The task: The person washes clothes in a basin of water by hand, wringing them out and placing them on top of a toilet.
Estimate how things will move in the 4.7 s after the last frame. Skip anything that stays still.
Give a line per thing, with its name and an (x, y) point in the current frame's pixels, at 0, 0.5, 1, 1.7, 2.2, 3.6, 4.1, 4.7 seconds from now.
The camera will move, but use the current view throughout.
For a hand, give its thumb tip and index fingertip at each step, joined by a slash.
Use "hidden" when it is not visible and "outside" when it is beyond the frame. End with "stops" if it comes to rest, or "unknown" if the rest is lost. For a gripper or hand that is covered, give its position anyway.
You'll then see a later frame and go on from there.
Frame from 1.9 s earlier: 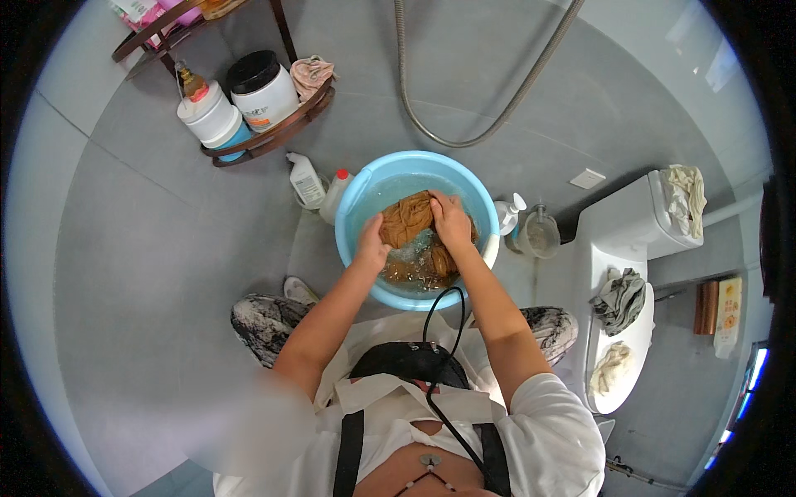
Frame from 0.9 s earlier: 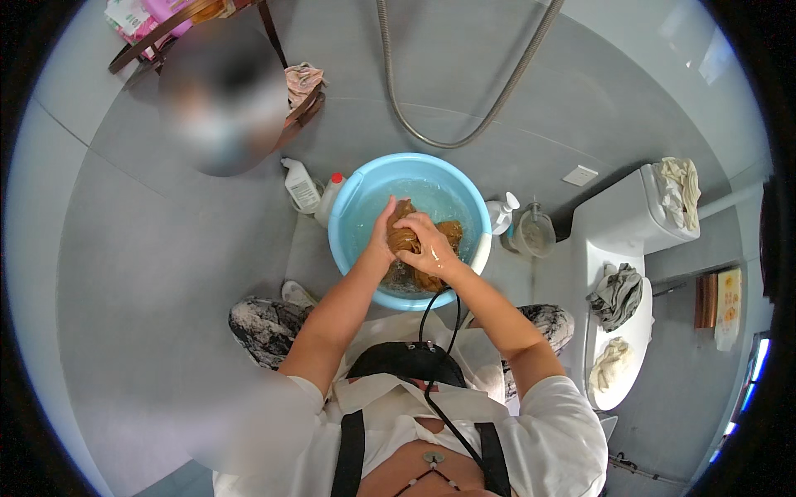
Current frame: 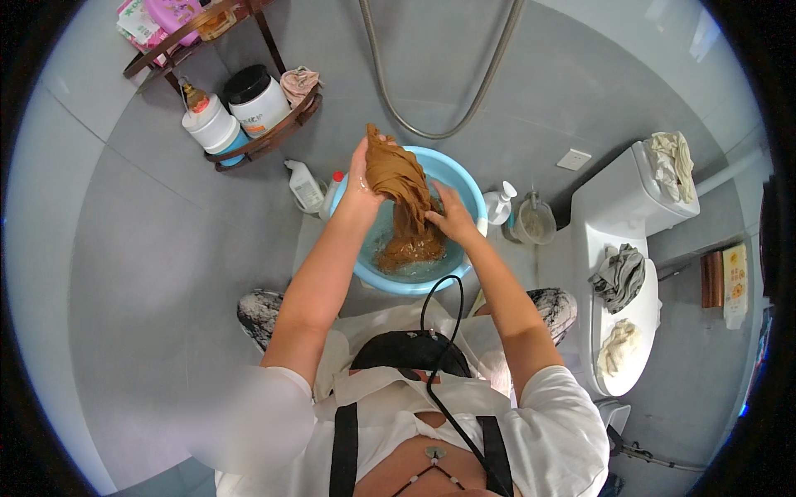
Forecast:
brown garment: (405, 199) (412, 203) (424, 226) (421, 228) (417, 223) (414, 234) (414, 219) (414, 226)
left hand: (370, 131)/(379, 140) (335, 152)/(355, 153) (357, 191)/(365, 193) (384, 222)/(388, 209) (370, 192)/(368, 186) (384, 217)/(378, 197) (375, 188)/(387, 194) (380, 182)/(378, 183)
right hand: (427, 214)/(430, 188) (455, 186)/(450, 178) (443, 196)/(444, 190) (440, 222)/(449, 204) (460, 190)/(463, 187) (425, 233)/(420, 212) (411, 196)/(413, 176) (420, 198)/(435, 188)

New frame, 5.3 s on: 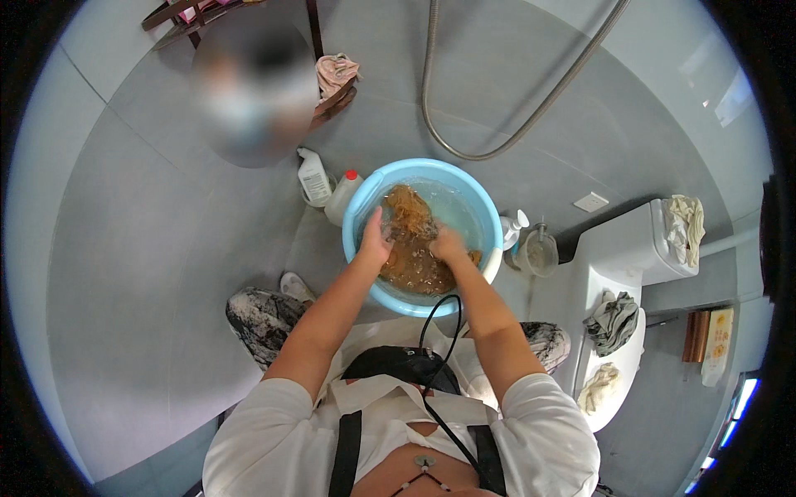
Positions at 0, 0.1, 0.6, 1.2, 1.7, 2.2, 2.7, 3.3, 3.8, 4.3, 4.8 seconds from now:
brown garment: (413, 242) (415, 243) (438, 248) (425, 250) (417, 241) (425, 241) (415, 250) (433, 236) (425, 246) (422, 234) (413, 239)
left hand: (378, 205)/(379, 210) (379, 207)/(383, 211) (426, 257)/(429, 243) (402, 214)/(409, 218) (409, 197)/(429, 203) (396, 203)/(398, 203) (386, 208)/(384, 207) (393, 194)/(419, 200) (413, 201)/(418, 202) (384, 182)/(387, 182) (383, 239)/(385, 235)
right hand: (431, 245)/(435, 218) (433, 236)/(438, 216) (447, 222)/(442, 200) (423, 220)/(436, 209) (414, 250)/(419, 241) (454, 206)/(454, 207) (432, 243)/(433, 227) (455, 190)/(434, 199) (424, 215)/(430, 208) (448, 231)/(461, 211) (426, 260)/(437, 231)

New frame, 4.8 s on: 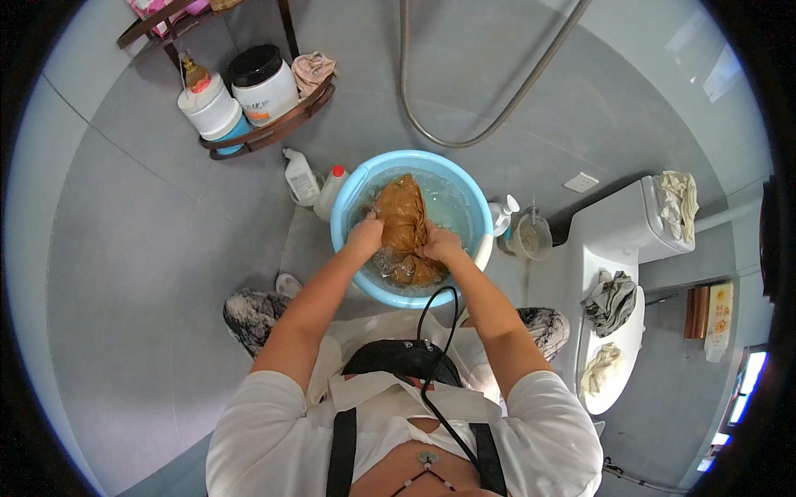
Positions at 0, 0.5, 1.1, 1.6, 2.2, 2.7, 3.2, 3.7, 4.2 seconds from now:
left hand: (375, 233)/(378, 229) (383, 203)/(386, 206) (405, 185)/(422, 188) (394, 196)/(384, 195) (392, 208)/(380, 207) (392, 172)/(408, 171) (400, 195)/(404, 195) (392, 242)/(383, 205) (385, 217)/(381, 196)
right hand: (420, 251)/(429, 222) (434, 218)/(430, 196) (407, 222)/(412, 210) (434, 210)/(443, 198) (423, 226)/(425, 208) (413, 218)/(423, 188) (424, 193)/(431, 191) (417, 250)/(424, 214) (443, 241)/(437, 219)

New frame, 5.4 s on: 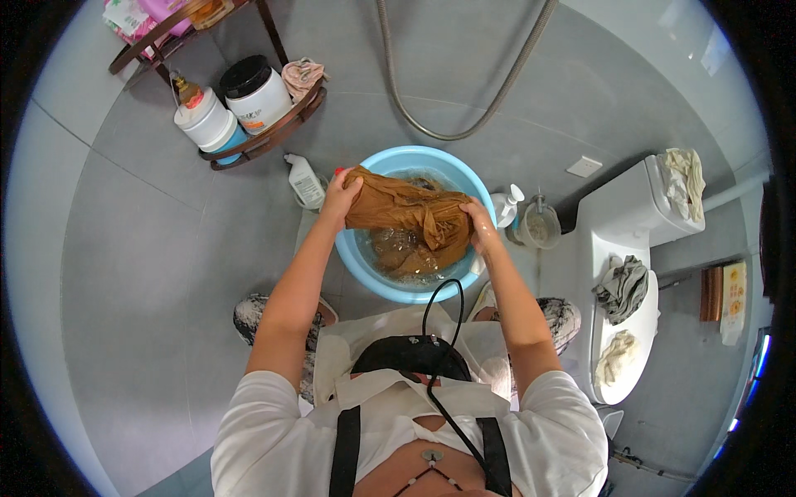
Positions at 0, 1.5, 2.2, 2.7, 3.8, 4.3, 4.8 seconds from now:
brown garment: (413, 217) (415, 228) (417, 226) (414, 232) (413, 234) (411, 224) (417, 229)
left hand: (362, 176)/(360, 168) (383, 228)/(376, 201) (378, 187)/(396, 179) (403, 190)/(413, 192) (380, 201)/(385, 203) (390, 176)/(405, 180) (391, 184)/(400, 189)
right hand: (460, 204)/(456, 197) (432, 239)/(429, 215) (414, 239)/(416, 215) (409, 201)/(416, 198) (421, 217)/(411, 197) (404, 225)/(410, 202) (435, 194)/(437, 188)

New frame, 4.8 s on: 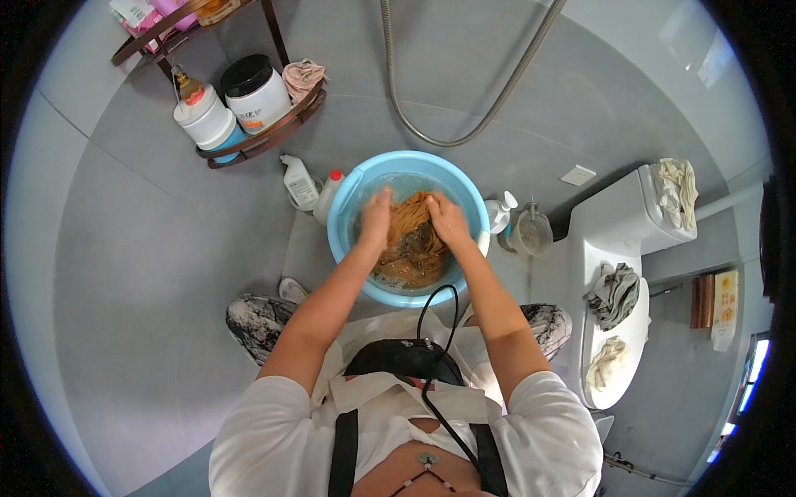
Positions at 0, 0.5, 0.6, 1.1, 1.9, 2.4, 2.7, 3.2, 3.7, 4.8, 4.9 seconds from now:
left hand: (387, 189)/(395, 194) (385, 237)/(390, 222) (388, 233)/(391, 219) (373, 188)/(390, 186) (396, 195)/(402, 200) (392, 234)/(383, 206) (384, 205)/(383, 205) (384, 189)/(398, 189) (393, 198)/(397, 204) (388, 215)/(383, 208) (386, 211)/(382, 207)
right hand: (430, 200)/(433, 194) (427, 245)/(416, 229) (426, 240)/(419, 229) (433, 200)/(424, 184) (430, 197)/(432, 194) (422, 246)/(421, 212) (430, 225)/(423, 206) (402, 233)/(409, 194) (424, 202)/(426, 202) (424, 228)/(421, 217) (423, 224)/(420, 212)

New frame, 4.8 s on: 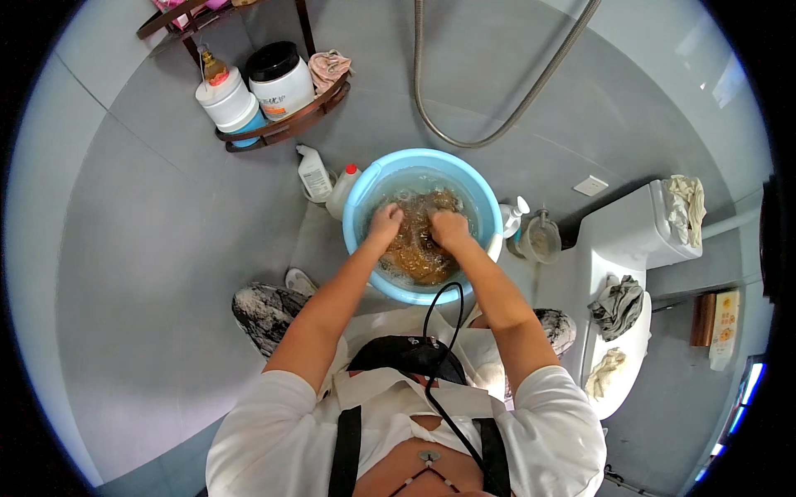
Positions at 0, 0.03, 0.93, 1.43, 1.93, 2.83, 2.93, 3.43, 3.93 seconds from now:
brown garment: (419, 239) (419, 238) (427, 235) (430, 202) (438, 187) (432, 220) (431, 222) (415, 222) (427, 231)
left hand: (400, 211)/(395, 204) (399, 208)/(394, 203) (412, 194)/(419, 196) (409, 153)/(431, 153) (374, 151)/(395, 147) (391, 212)/(383, 198) (389, 214)/(377, 197) (400, 232)/(389, 203) (391, 223)/(386, 201)
right hand: (435, 226)/(433, 215) (434, 223)/(432, 211) (435, 204)/(440, 197) (425, 248)/(437, 236) (485, 200)/(477, 186) (458, 199)/(460, 192) (457, 198)/(461, 192) (434, 234)/(442, 200) (446, 224)/(440, 210)

